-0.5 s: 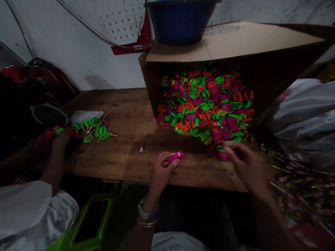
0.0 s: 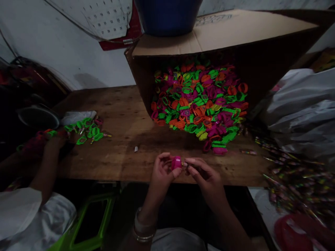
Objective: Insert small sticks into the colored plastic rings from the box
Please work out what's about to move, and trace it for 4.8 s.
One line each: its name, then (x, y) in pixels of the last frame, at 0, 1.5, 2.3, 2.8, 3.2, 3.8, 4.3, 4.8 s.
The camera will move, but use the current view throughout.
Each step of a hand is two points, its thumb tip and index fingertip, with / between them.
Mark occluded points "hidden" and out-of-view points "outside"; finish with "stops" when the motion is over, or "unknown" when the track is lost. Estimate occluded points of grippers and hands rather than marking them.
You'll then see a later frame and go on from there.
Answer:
pink plastic ring: (176, 162) (187, 189) (121, 107) stops
small wrapped stick: (185, 165) (196, 183) hidden hidden hidden hidden hidden hidden
orange plastic ring: hidden hidden (207, 123) (210, 118) (208, 129) (192, 161) (180, 164) (181, 166)
small wrapped stick: hidden hidden hidden hidden (232, 139) (196, 159) (207, 155) (200, 157)
left hand: (180, 168)/(171, 154) (199, 201)/(196, 188) (209, 129)/(209, 124) (211, 121)/(208, 116) (209, 123)/(204, 120) (194, 155)/(197, 154) (195, 167)/(187, 161) (196, 169)/(190, 165)
right hand: (189, 168)/(185, 161) (198, 180)/(196, 177) (235, 184)/(228, 177) (248, 152)/(242, 150) (230, 143)/(229, 138) (195, 159)/(195, 150) (206, 155)/(207, 151) (198, 157)/(199, 149)

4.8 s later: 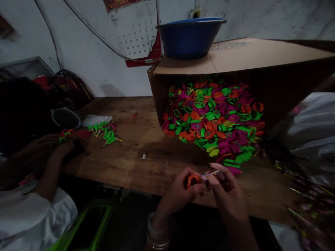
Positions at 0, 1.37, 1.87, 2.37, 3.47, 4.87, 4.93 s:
orange plastic ring: (193, 181) (202, 179) (205, 175) (212, 194) (118, 124) stops
small wrapped stick: (210, 175) hidden hidden (223, 182) (114, 129) stops
left hand: (206, 187)/(199, 182) (213, 189)/(207, 176) (206, 185)/(201, 170) (212, 201)/(214, 198) (189, 141)/(191, 139) (192, 168)/(188, 161) (193, 167)/(189, 161)

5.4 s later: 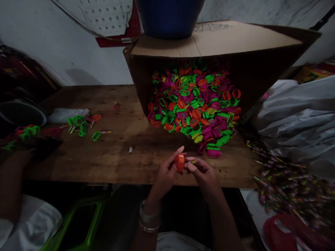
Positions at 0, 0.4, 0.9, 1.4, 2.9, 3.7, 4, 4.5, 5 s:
orange plastic ring: (180, 162) (183, 167) (184, 166) (181, 166) hidden (164, 174) (104, 130) hidden hidden
small wrapped stick: (191, 163) (198, 160) (197, 162) (197, 164) hidden hidden (91, 119) hidden hidden
left hand: (181, 164)/(183, 148) (190, 170)/(189, 159) (190, 171)/(188, 163) (189, 166)/(187, 164) unknown
right hand: (189, 164)/(187, 160) (200, 162)/(201, 158) (197, 162)/(196, 158) (193, 162)/(195, 160) unknown

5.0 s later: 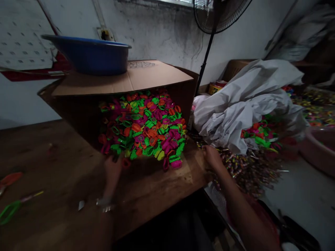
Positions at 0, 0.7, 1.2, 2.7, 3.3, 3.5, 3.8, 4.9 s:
green plastic ring: hidden (124, 192) (104, 204) (112, 223) (120, 224) (128, 214) (131, 209) (12, 201)
small wrapped stick: hidden hidden (122, 220) (123, 216) (136, 210) (143, 201) (142, 193) (1, 220)
right hand: (203, 152)/(202, 151) (191, 144)/(191, 148) (143, 194)/(143, 188) (145, 201)/(146, 196) (153, 200)/(147, 202) (158, 194)/(153, 194) (156, 193)/(152, 178) (199, 150)/(196, 151)

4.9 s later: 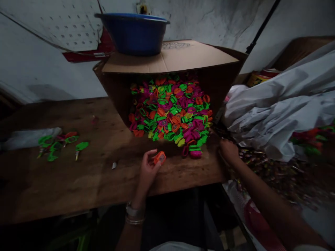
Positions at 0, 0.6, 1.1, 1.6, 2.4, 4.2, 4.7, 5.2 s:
orange plastic ring: (159, 158) (165, 161) (155, 170) (157, 177) (162, 186) (75, 119) stops
small wrapped stick: hidden hidden (168, 177) (182, 171) (176, 173) (68, 123) stops
left hand: (161, 160)/(156, 152) (163, 174)/(157, 150) (154, 166)/(152, 160) (148, 170)/(156, 172) (157, 172)/(162, 180) (146, 137)/(145, 137) (157, 177)/(155, 177) (154, 176)/(152, 166)
right hand: (223, 145)/(219, 145) (172, 158)/(170, 152) (158, 181)/(158, 174) (176, 171)/(172, 166) (170, 174)/(166, 173) (211, 168)/(208, 166) unknown

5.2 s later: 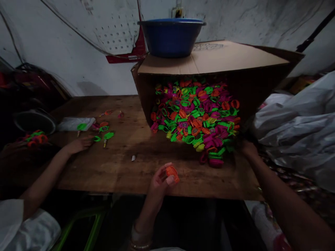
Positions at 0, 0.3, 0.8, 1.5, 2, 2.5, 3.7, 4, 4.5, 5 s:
orange plastic ring: (172, 174) (177, 171) (187, 177) (181, 183) (186, 188) (189, 191) (171, 193) (138, 157) (103, 125) (103, 125)
small wrapped stick: hidden (218, 155) (206, 178) (192, 180) (194, 182) hidden (178, 183) (142, 150) hidden hidden
left hand: (174, 176)/(171, 165) (184, 174)/(182, 168) (198, 181)/(195, 175) (190, 186)/(186, 179) (193, 196)/(189, 177) (195, 186)/(197, 188) (170, 192)/(175, 192) (132, 156)/(135, 162) (153, 138)/(152, 139) unknown
right hand: (233, 142)/(237, 146) (223, 154)/(219, 155) (210, 174)/(205, 175) (196, 175)/(193, 175) (197, 177)/(194, 176) (195, 175)/(193, 174) (181, 179)/(179, 180) (187, 195)/(184, 195) (205, 194)/(200, 191) (245, 180)/(239, 178)

